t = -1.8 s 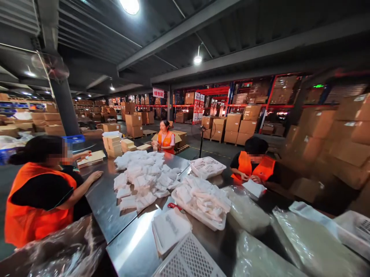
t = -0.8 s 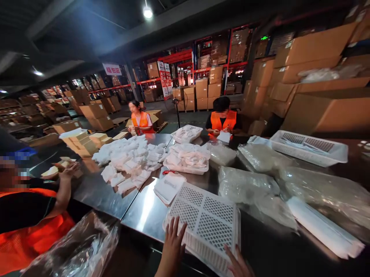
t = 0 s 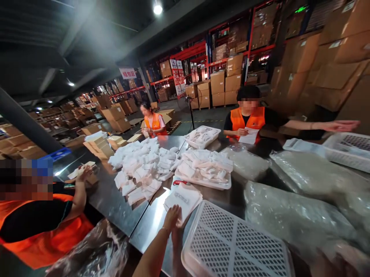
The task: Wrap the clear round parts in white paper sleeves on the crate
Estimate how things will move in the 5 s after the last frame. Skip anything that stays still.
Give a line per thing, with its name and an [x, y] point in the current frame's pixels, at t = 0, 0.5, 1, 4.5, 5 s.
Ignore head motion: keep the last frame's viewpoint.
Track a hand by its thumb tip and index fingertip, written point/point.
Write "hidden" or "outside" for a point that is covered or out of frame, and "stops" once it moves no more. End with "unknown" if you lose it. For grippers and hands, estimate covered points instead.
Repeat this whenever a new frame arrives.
white printed paper sleeve: [183, 200] [184, 199] [232, 237] hidden [246, 254]
clear round plastic part: [341, 252] [353, 266] [362, 273] hidden outside
left hand: [175, 215]/[181, 209] [186, 202]/[189, 203] [224, 254]/[236, 255] unknown

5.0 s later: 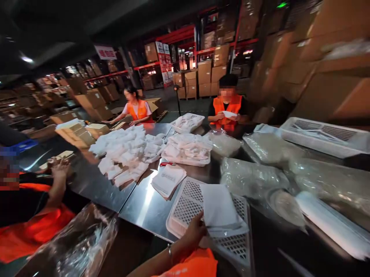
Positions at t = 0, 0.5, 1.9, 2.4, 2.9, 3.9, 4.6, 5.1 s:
white printed paper sleeve: [219, 206] [220, 209] hidden [221, 204] [221, 206] [221, 208] [221, 203] [200, 193]
clear round plastic part: [228, 225] [229, 229] hidden [230, 224] [225, 215] hidden hidden hidden
left hand: [209, 230]/[210, 215] [205, 215]/[217, 209] unknown

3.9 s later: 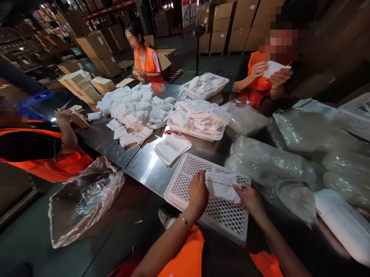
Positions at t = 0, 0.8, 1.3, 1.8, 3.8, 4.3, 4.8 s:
white printed paper sleeve: [223, 187] [224, 182] [203, 170] hidden hidden hidden hidden
white printed paper sleeve: [172, 148] [172, 148] [172, 148] [174, 146] [205, 174] [197, 173] [199, 173]
clear round plastic part: [298, 200] [298, 200] [298, 200] [298, 200] [202, 206] [206, 199] [207, 201]
left hand: [204, 181]/[208, 173] [214, 180]/[208, 168] [195, 169]/[194, 162] [167, 146]/[170, 144] [197, 191]/[204, 186] [190, 185]/[203, 180] [192, 183]/[204, 179]
right hand: [234, 182]/[240, 191] [231, 177]/[231, 171] [243, 194]/[236, 186] [233, 229]/[232, 226] [206, 211]/[199, 209] [216, 207]/[203, 201] unknown

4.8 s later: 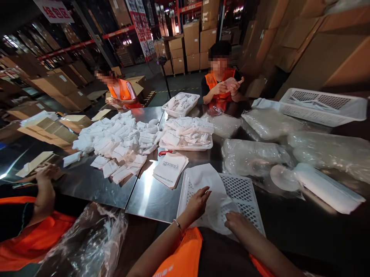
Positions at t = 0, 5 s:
white printed paper sleeve: [205, 187] [216, 193]
left hand: [203, 199]/[212, 191] [203, 203]/[204, 213]

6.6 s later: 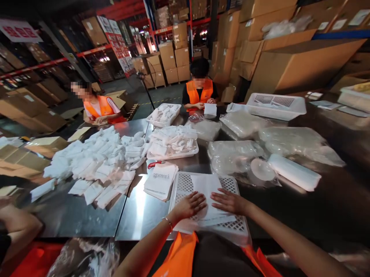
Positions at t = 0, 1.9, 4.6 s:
white printed paper sleeve: [208, 196] [209, 188] hidden
left hand: [200, 209]/[206, 205] [193, 188]/[196, 193] [159, 194]/[162, 195]
right hand: [222, 207]/[212, 206] [221, 184]/[221, 192] [261, 179]/[255, 173]

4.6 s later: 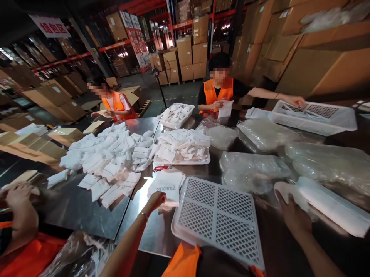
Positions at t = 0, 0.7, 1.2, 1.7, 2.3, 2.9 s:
white printed paper sleeve: [166, 186] [166, 188] [166, 187] [167, 189] [208, 200] [209, 204]
clear round plastic part: [290, 196] hidden hidden [291, 240] [253, 219] [221, 196]
left hand: [162, 201]/[165, 203] [167, 208]/[167, 208] [163, 199]/[165, 201] [166, 198]/[165, 202] [208, 218]/[215, 213] [183, 206]/[182, 197]

